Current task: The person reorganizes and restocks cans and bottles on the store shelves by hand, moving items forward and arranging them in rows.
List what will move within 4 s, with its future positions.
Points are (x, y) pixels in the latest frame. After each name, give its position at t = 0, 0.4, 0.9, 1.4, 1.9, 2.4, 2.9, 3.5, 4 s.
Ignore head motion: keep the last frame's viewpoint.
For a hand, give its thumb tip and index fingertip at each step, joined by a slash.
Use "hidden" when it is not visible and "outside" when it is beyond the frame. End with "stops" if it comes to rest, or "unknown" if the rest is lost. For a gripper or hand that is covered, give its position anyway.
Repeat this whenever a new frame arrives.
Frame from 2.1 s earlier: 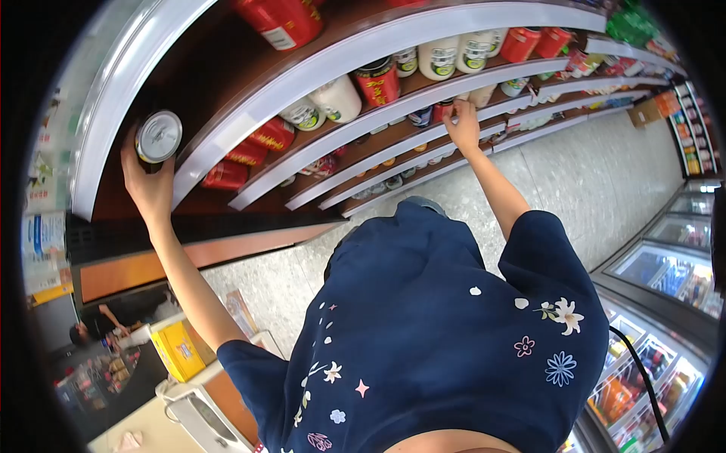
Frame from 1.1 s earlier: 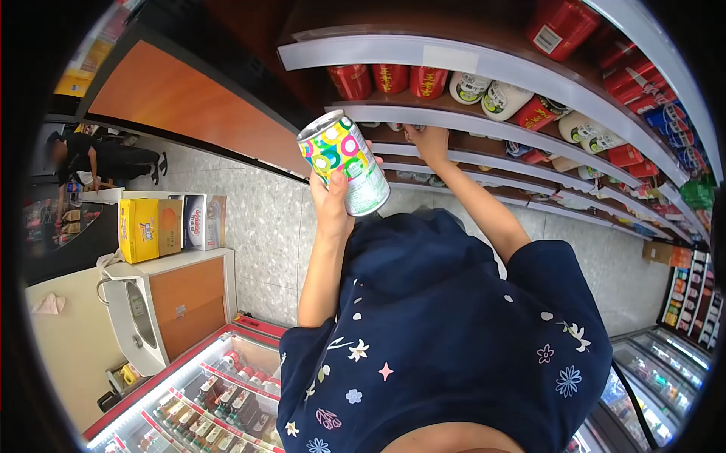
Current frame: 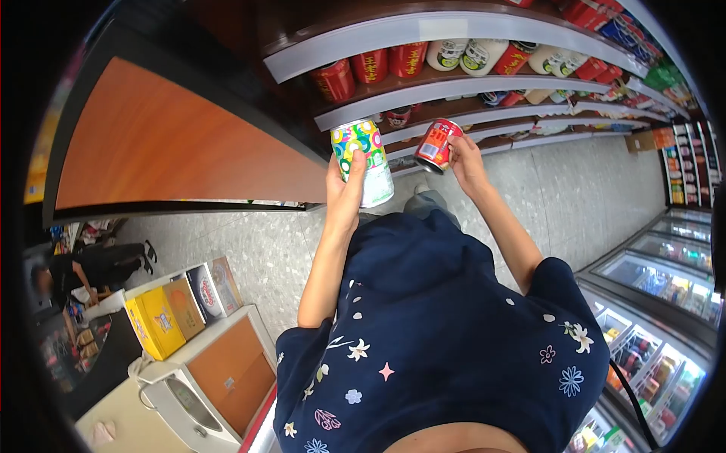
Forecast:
colorful circle-patterned can: (363, 163) (391, 148) (361, 144) (337, 177) (335, 180) (333, 88) outside outside outside
short red drink can: (438, 145) (443, 156) (431, 144) (403, 115) stops
left hand: (356, 148)/(358, 141) (393, 130)/(391, 125) (372, 136)/(354, 125) (363, 181)/(319, 161) (363, 184)/(318, 164) (383, 102)/(307, 65) (389, 39)/(299, 21) (339, 101)/(303, 96) (357, 96)/(314, 93)
right hand: (447, 137)/(451, 128) (444, 149)/(456, 111) (433, 149)/(435, 114) (401, 116)/(411, 94) (401, 110)/(411, 92) (402, 127)/(399, 86) (355, 40)/outside outside outside

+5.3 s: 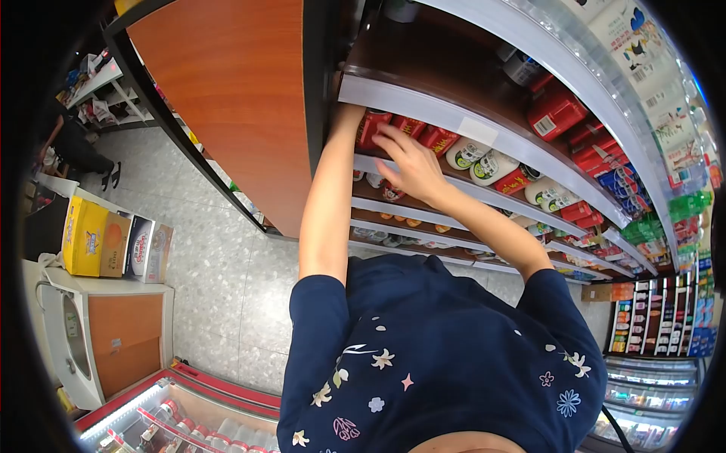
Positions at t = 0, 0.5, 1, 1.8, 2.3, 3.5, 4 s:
colorful circle-patterned can: hidden hidden (358, 121) (435, 94) (423, 44) (404, 8) (405, 5)
red herbal tea can: (372, 130) (388, 135) (397, 135) (402, 129) (406, 122) (369, 130) (370, 133)
left hand: (371, 71)/(355, 60) (381, 90)/(361, 80) (379, 127)/(346, 104) (478, 82)/(441, 41) (439, 19)/(424, 2) (374, 140)/(366, 133) (374, 143)/(361, 130)
right hand: (379, 161)/(378, 141) (382, 145)/(388, 128) (406, 152)/(411, 140) (396, 144)/(400, 126) (463, 147)/(468, 138) (391, 21)/(406, 3) (416, 19)/(413, 11)

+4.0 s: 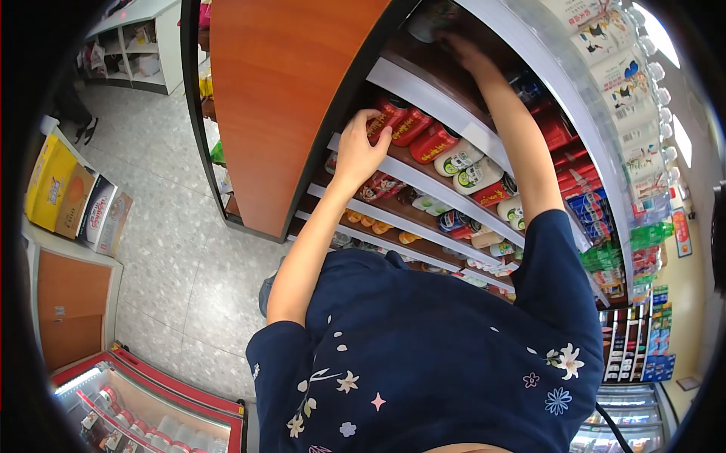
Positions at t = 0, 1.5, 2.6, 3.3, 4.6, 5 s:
red herbal tea can: (386, 117) (386, 117) (384, 117) (386, 111) (399, 144) (424, 177)
left hand: (386, 126)/(376, 113) (391, 140)/(368, 96) (382, 121)/(368, 94) (377, 68)/(370, 53) (387, 106)/(381, 84) (408, 163)/(392, 162)
right hand: (438, 35)/(435, 28) (458, 13)/(475, 7) (447, 25)/(456, 14) (391, 136)/(396, 107) (403, 162)/(412, 145) (423, 187)/(429, 172)

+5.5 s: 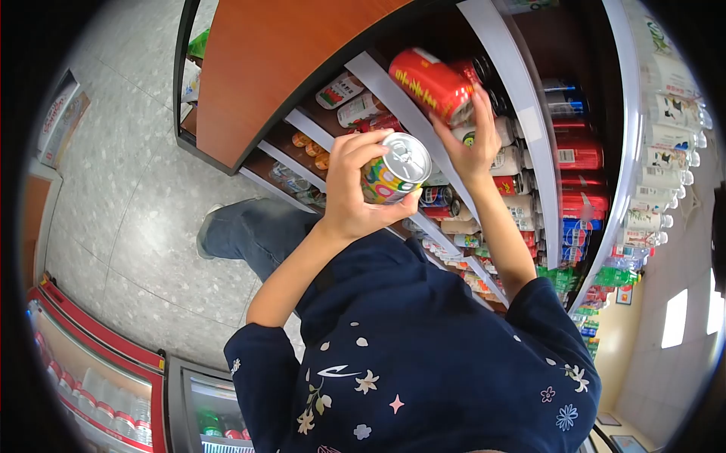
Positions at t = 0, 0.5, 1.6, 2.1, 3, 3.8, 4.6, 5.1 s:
colorful circle-patterned can: (394, 170) (391, 145) (623, 120) (582, 77) (536, 19) (573, 40) hidden hidden
red herbal tea can: (432, 85) (436, 47) hidden hidden (536, 79) hidden hidden hidden
left hand: (411, 188)/(383, 147) (405, 177)/(394, 106) (629, 139)/(633, 98) (595, 88)/(584, 65) (548, 35)/outside (555, 103)/(569, 96) (571, 190)/(597, 179) (577, 211)/(586, 190)
right hand: (435, 114)/(473, 89) (436, 44)/(456, 34) (579, 116)/(605, 122) (579, 103)/(568, 64) (572, 119)/(581, 113) (546, 191)/(556, 188) (572, 233)/(583, 237) (583, 224)/(592, 232)

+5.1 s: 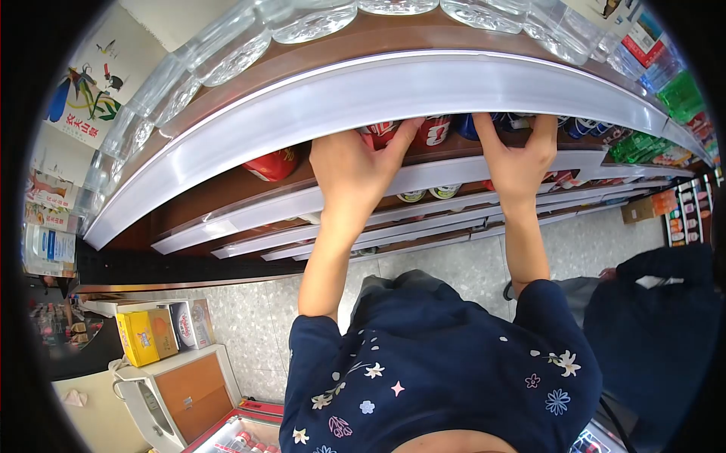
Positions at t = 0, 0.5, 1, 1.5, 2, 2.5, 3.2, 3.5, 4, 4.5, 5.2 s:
red Coca-Cola can: (380, 134) (342, 146) (345, 150) (366, 143) (400, 136) (412, 119) stops
left hand: (409, 129)/(357, 98) (362, 149)/(325, 120) (362, 157)/(333, 122) (387, 144)/(362, 108) (436, 132)/(396, 104) (462, 132)/(390, 112) (501, 101)/(495, 86) (501, 108)/(499, 92) (464, 193)/(470, 193) (252, 249)/(225, 251) (235, 234)/(210, 234)
right hand: (478, 107)/(522, 88) (405, 129)/(439, 100) (379, 124)/(387, 112) (418, 128)/(420, 106) (461, 141)/(464, 126) (576, 145)/(583, 138) (554, 143)/(565, 122) (539, 143)/(549, 128) (494, 222)/(491, 212) (299, 250)/(284, 232) (243, 241)/(243, 225)

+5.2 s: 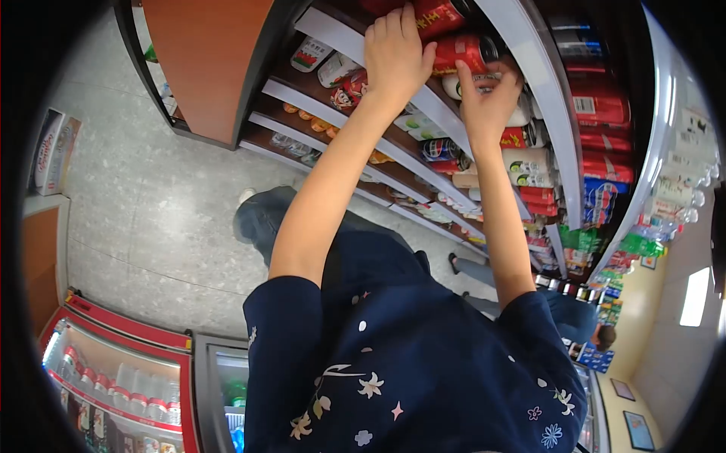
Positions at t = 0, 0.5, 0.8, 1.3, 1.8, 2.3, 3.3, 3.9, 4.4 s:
red herbal tea can: (437, 17) (439, 16) (443, 32) (436, 17) (456, 29) stops
red herbal tea can: (463, 53) (460, 79) (468, 93) (465, 71) (484, 50) (468, 73) (462, 63) stops
white coconut drink bottle: (482, 86) (482, 86) (482, 86) (482, 86) (482, 86) (482, 86) (485, 89) (494, 95) (472, 115)
left hand: (431, 43)/(408, 2) (443, 41)/(414, 6) (442, 53)/(424, 14) (436, 43)/(414, 2) (499, 88)/(515, 76) (498, 57)/(503, 48) (494, 22)/(496, 12) (505, 60)/(508, 51) (517, 96)/(524, 88)
right hand: (455, 66)/(485, 64) (452, 109)/(478, 112) (459, 126)/(487, 126) (458, 96)/(489, 86) (500, 111)/(509, 101) (512, 150)/(519, 144) (501, 84)/(512, 77) (501, 102)/(528, 102) (467, 129)/(495, 129)

